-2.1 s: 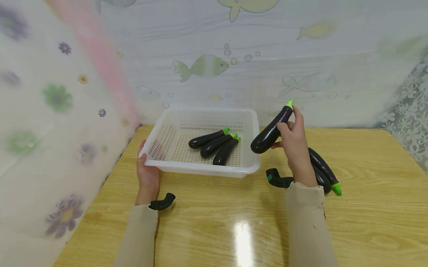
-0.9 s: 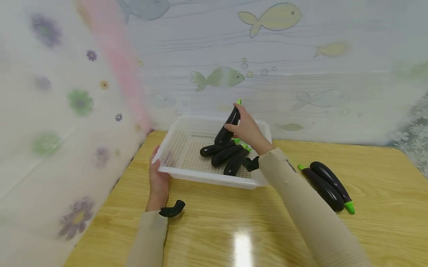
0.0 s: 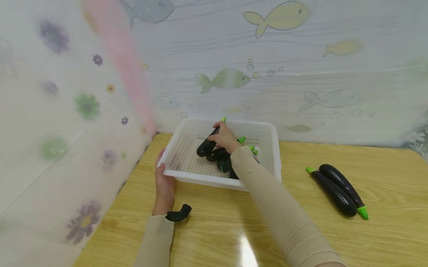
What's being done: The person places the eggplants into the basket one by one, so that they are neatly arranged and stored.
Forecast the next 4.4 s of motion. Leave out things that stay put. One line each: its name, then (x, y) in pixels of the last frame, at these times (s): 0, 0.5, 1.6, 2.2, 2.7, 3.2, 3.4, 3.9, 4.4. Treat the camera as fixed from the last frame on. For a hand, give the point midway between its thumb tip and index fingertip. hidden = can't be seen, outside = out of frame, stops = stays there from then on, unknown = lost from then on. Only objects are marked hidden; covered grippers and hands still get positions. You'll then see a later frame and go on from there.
dark purple eggplant with green stem: (209, 142) (216, 157) stops
right hand: (208, 132) (209, 145) (221, 141) (240, 142) (268, 148) (302, 154) (307, 154) (316, 153) (320, 162)

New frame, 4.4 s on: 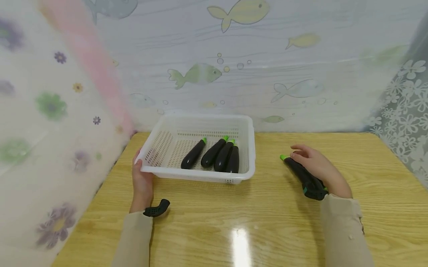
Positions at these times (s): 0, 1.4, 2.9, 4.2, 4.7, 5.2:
dark purple eggplant with green stem: (300, 173) (298, 175) (291, 165) (296, 152) stops
right hand: (289, 150) (287, 163) (285, 147) (295, 137) (288, 137) (290, 139)

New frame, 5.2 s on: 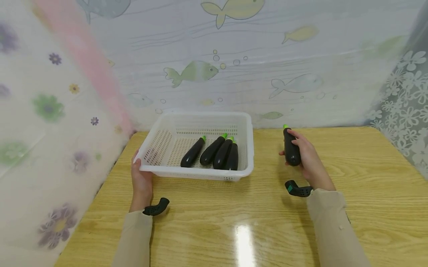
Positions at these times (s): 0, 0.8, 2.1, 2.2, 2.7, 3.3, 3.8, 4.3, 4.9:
dark purple eggplant with green stem: (291, 147) (278, 148) (255, 133) (252, 132) (242, 129) (231, 130) (219, 133) (196, 135) (197, 137)
right hand: (288, 135) (275, 137) (255, 126) (251, 126) (244, 122) (229, 127) (213, 130) (189, 133) (189, 135)

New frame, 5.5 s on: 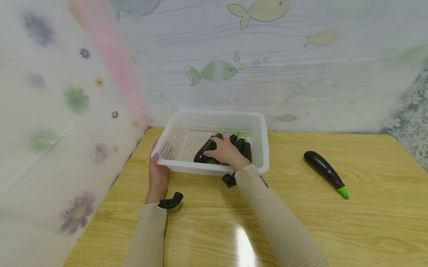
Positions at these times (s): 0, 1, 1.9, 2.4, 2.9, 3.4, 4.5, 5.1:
right hand: (206, 145) (207, 146) (219, 145) (232, 151) (234, 148) (244, 148) (284, 138) (304, 136)

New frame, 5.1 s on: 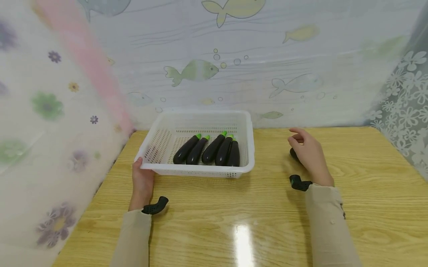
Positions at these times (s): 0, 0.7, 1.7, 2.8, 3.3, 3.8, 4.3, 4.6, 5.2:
dark purple eggplant with green stem: (297, 156) hidden (305, 163) (295, 164) (283, 158) (279, 161) (278, 152) (277, 156) (277, 155)
right hand: (287, 133) (289, 140) (290, 143) (294, 139) (294, 140) (284, 143) (284, 145) (280, 150) (277, 155)

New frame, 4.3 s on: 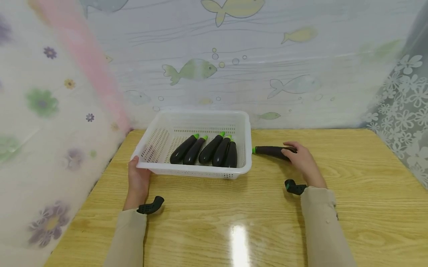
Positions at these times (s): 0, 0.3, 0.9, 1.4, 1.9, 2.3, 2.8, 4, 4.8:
dark purple eggplant with green stem: (276, 152) (275, 156) (275, 155) (275, 146) (281, 142) (280, 141) (276, 140) (264, 138) (246, 141)
right hand: (281, 146) (277, 151) (275, 155) (278, 148) (280, 140) (279, 137) (275, 135) (263, 130) (248, 128)

